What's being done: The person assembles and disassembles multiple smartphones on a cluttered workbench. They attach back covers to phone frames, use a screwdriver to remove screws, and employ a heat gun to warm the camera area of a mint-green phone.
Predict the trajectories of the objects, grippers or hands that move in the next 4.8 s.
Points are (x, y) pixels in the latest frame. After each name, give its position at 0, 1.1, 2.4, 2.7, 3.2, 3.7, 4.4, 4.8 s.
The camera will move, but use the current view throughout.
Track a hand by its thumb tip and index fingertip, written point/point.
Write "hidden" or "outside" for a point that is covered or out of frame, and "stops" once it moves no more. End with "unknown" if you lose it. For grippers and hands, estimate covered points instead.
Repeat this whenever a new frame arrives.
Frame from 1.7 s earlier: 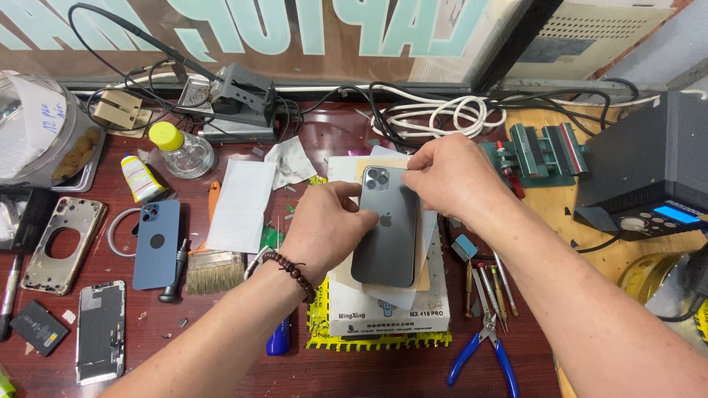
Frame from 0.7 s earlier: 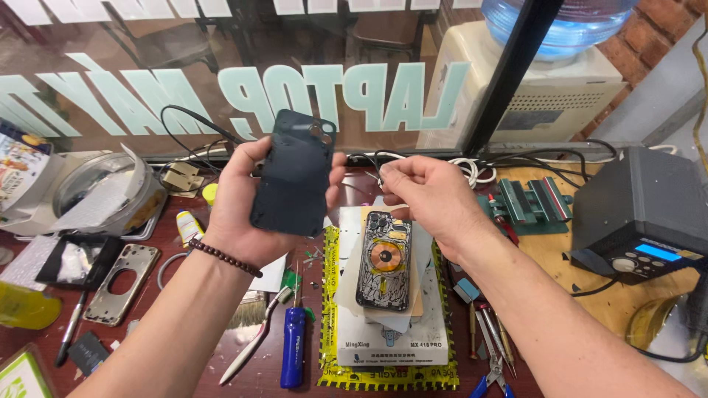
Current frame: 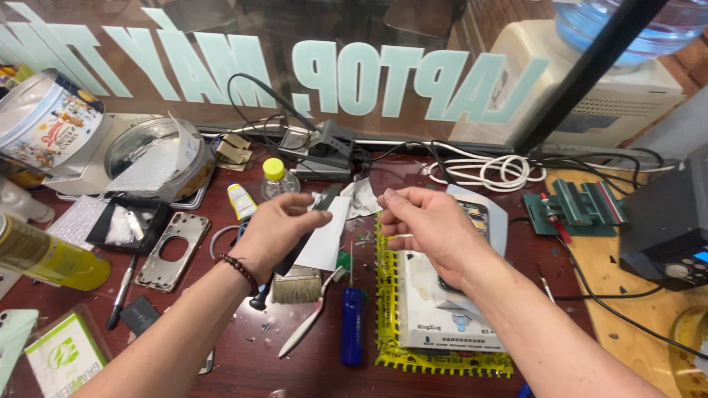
gray phone back cover: (310, 227) (321, 206) (309, 221) stops
blue-handled screwdriver: (352, 316) (352, 316) (352, 316) (352, 316) (384, 236) (536, 285) (519, 276) (518, 272)
left hand: (325, 213)/(316, 204) (328, 223)/(311, 201) (359, 208)/(355, 204) (333, 269)/(305, 278) (384, 208)/(370, 209) (403, 212)/(395, 214) (400, 218)/(390, 218) (399, 219)/(389, 219)
right hand: (390, 196)/(380, 209) (527, 201)/(520, 199) (508, 290)/(503, 289) (506, 228)/(497, 224) (428, 221)/(429, 202) (481, 256)/(478, 259) (468, 264)/(453, 245) (468, 262)/(451, 243)

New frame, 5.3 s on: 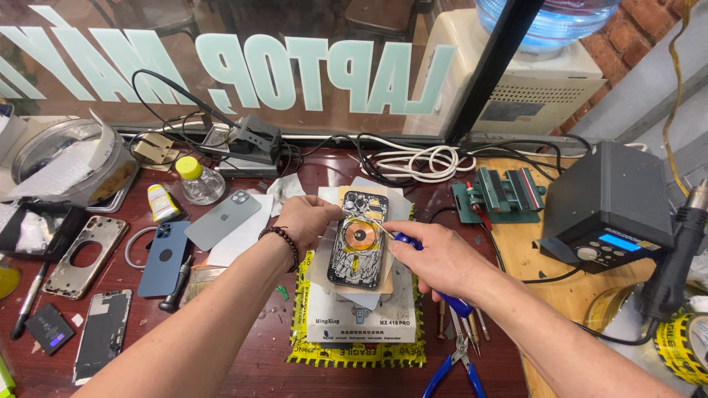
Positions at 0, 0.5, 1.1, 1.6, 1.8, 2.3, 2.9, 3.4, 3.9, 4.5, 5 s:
blue-handled screwdriver: (420, 254) (414, 260) (413, 259) (416, 260) (417, 264) (418, 266) (417, 273) (423, 293) (432, 294) (455, 301) (451, 289)
right hand: (388, 247)/(380, 229) (382, 253)/(374, 234) (387, 257)/(379, 237) (394, 263)/(383, 242) (397, 268)/(378, 241) (397, 273)/(381, 246) (395, 277)/(382, 249) (404, 302)/(376, 275) (412, 300)/(387, 272) (425, 304)/(396, 275) (433, 296)/(412, 268)

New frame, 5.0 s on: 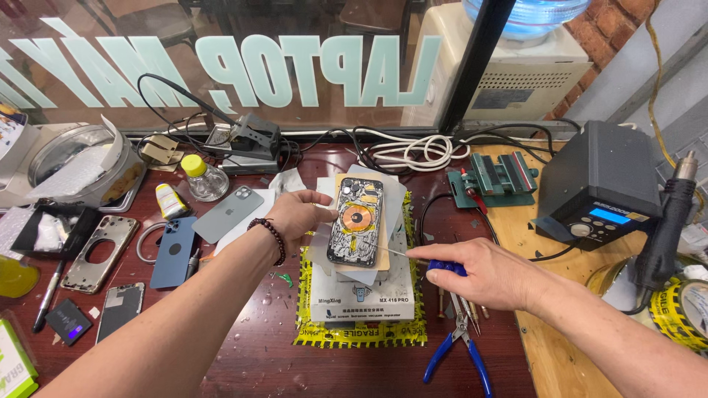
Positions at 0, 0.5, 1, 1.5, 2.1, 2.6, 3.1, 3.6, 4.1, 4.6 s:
blue-handled screwdriver: (448, 269) (456, 261) (454, 242) (447, 236) (443, 228) (433, 225) (431, 225) (432, 229) (432, 225) (433, 213)
right hand: (433, 279)/(412, 254) (436, 273)/(415, 246) (432, 249)/(418, 228) (426, 244)/(413, 225) (421, 229)/(413, 211) (411, 227)/(401, 211) (409, 230)/(397, 213) (411, 236)/(398, 219) (411, 228)/(399, 212) (409, 215)/(397, 200)

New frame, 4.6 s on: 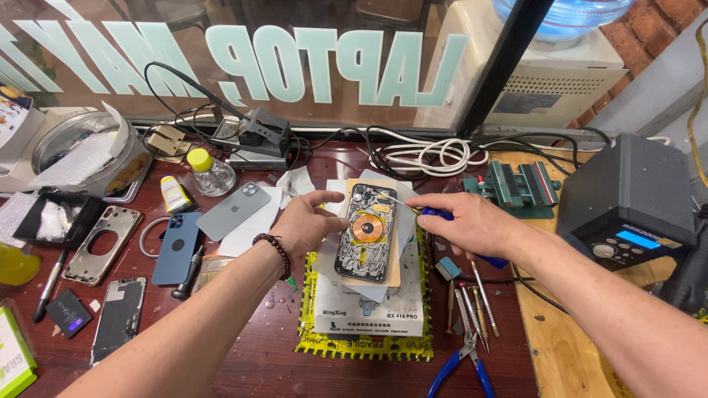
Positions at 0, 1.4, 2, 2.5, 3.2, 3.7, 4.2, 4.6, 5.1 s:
phone with exposed charging coil: (366, 232) (366, 232) (366, 232) (366, 232) (366, 232) (366, 232) (366, 232) (366, 232) (368, 215)
blue-handled screwdriver: (445, 221) (447, 244) (392, 257) (421, 248) (461, 223) (498, 267) (443, 294) (430, 299) (430, 299)
left hand: (346, 224)/(343, 200) (375, 224)/(373, 188) (388, 226)/(379, 179) (383, 224)/(371, 182) (358, 225)/(344, 191) (331, 227)/(330, 218) (312, 220)/(313, 235) (319, 192)/(341, 225) (335, 200)/(361, 235)
right hand: (419, 222)/(408, 204) (402, 213)/(397, 200) (389, 251)/(399, 231) (400, 224)/(407, 209) (433, 221)/(423, 204) (477, 229)/(473, 208) (431, 265)/(447, 278) (424, 225)/(448, 201) (367, 238)/(427, 177)

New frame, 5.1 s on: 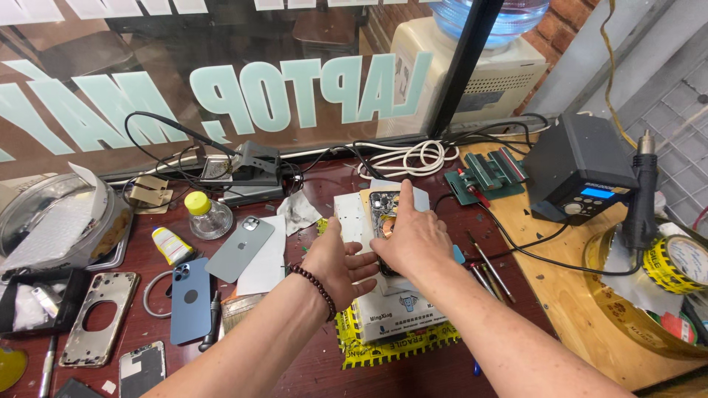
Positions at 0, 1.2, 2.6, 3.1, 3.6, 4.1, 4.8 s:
phone with exposed charging coil: (386, 221) (457, 194) (494, 192) (582, 138) (561, 151) (561, 148) (372, 168)
left hand: (332, 218)/(361, 247) (459, 158)/(397, 132) (451, 185)/(445, 170) (471, 220)/(471, 217) (465, 222)/(465, 220) (448, 227)/(449, 222) (338, 167)/(368, 169)
right hand: (375, 246)/(414, 179) (464, 209)/(446, 154) (522, 189)/(480, 183) (569, 154)/(611, 117) (557, 173)/(575, 123) (556, 170)/(573, 123) (364, 180)/(368, 136)

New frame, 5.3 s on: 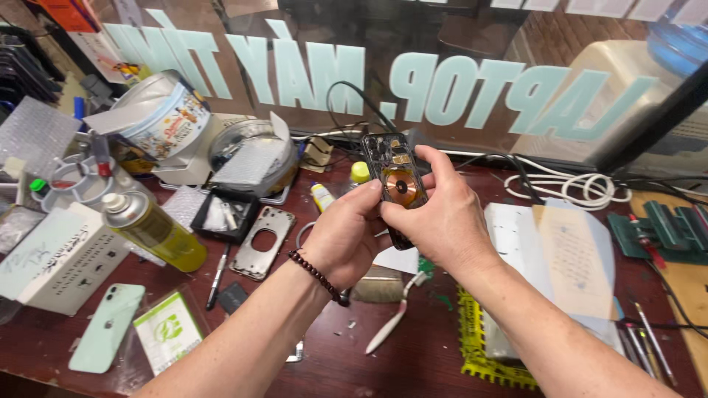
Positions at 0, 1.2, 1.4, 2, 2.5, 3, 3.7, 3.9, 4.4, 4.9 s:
gray phone back cover: (383, 223) (383, 223) (383, 223) (383, 223) (383, 223) (383, 223) (383, 223) (395, 222) (317, 200) (60, 143)
phone with exposed charging coil: (396, 182) (123, 237) (148, 227) (70, 243) stops
pale mint back cover with handwriting: (39, 249) (118, 235) (65, 238) outside (391, 288) (438, 372) (438, 372) (438, 372) (438, 372) hidden
blue phone back cover: (334, 252) (334, 252) (334, 252) (334, 252) (334, 252) (335, 258) (382, 240) (375, 237) (298, 225) (92, 187)
white paper sleeve: (398, 260) (398, 260) (398, 260) (398, 260) (398, 260) (398, 260) (405, 255) (412, 243) (327, 242) (90, 204)
left hand: (376, 181)/(402, 183) (138, 258)/(97, 249) (91, 249)/(88, 247) (57, 132)/(86, 136) (350, 266)/(339, 266) (339, 267)/(315, 236) (384, 246)/(375, 237) (386, 242)/(383, 234) (318, 222)/(312, 206) (178, 175)/(188, 157)
right hand: (385, 205)/(422, 149) (122, 250)/(168, 206) (149, 237)/(184, 197) (171, 286)/(184, 292) (407, 266)/(407, 256) (407, 268)/(420, 255) (411, 259)/(420, 251) (414, 246)/(412, 244) (335, 257)/(339, 252) (370, 258)/(376, 243)

